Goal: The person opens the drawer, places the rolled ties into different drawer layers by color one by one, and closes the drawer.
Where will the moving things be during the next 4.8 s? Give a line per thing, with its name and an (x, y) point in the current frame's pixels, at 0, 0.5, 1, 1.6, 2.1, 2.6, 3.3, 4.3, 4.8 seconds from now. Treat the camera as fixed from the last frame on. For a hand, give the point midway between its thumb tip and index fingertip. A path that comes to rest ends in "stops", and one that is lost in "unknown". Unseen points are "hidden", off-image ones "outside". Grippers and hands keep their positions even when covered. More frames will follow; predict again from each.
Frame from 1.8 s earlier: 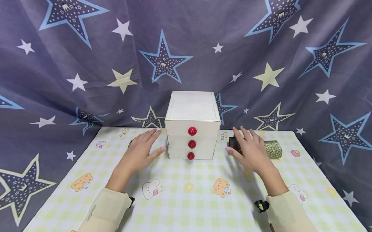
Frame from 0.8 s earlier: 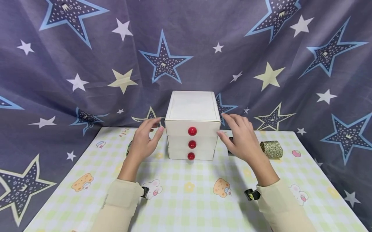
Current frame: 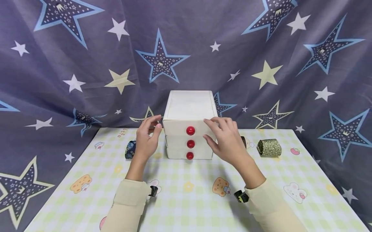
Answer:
right hand: (199, 129) (189, 132) (183, 132) (182, 132) (181, 133) (181, 133) (181, 133) (181, 134) (182, 136)

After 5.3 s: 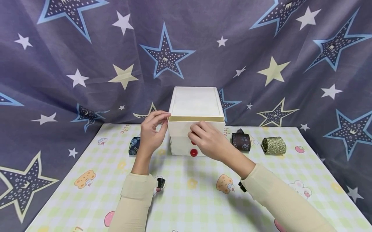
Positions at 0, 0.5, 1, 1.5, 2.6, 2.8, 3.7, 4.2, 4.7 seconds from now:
white top drawer with red knob: (196, 128) (196, 128) (196, 129) (196, 130) (196, 132) (196, 132) (196, 135) stops
right hand: (187, 134) (187, 136) (187, 138) (188, 139) (186, 142) (186, 143) (186, 147) (186, 150) (186, 152)

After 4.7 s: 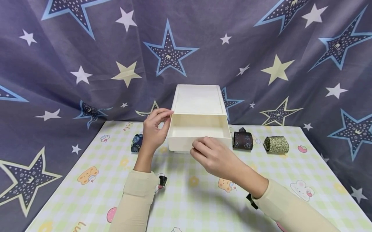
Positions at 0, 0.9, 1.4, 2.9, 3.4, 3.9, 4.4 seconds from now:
right hand: (189, 150) (188, 153) (187, 155) (189, 159) (189, 162) (197, 155) (212, 146)

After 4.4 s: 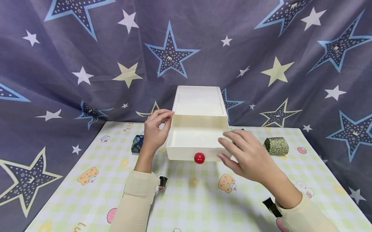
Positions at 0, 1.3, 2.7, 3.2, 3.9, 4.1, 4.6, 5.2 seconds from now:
green patterned rolled tie: (277, 146) (277, 146) (273, 145) (271, 144) (270, 146) (270, 145) (275, 141) (274, 128)
right hand: (213, 146) (260, 132) (264, 145) (261, 143) (261, 145) (260, 146) (265, 142) (266, 129)

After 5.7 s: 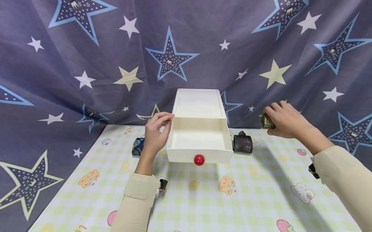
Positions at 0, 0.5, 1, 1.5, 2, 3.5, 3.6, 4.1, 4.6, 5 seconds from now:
green patterned rolled tie: (270, 121) (262, 110) (250, 105) (240, 103) (228, 105) (201, 133) (201, 134) (200, 138) (202, 141) (202, 142)
right hand: (260, 123) (253, 112) (242, 106) (232, 104) (220, 105) (194, 135) (193, 136) (191, 140) (192, 137) (192, 140)

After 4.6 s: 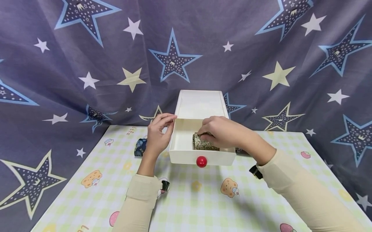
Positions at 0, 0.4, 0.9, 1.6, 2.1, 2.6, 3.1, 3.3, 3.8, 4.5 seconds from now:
right hand: (195, 138) (194, 142) (194, 142) (195, 139) (195, 141) (193, 148) (191, 159) (191, 163) (192, 167) (192, 164)

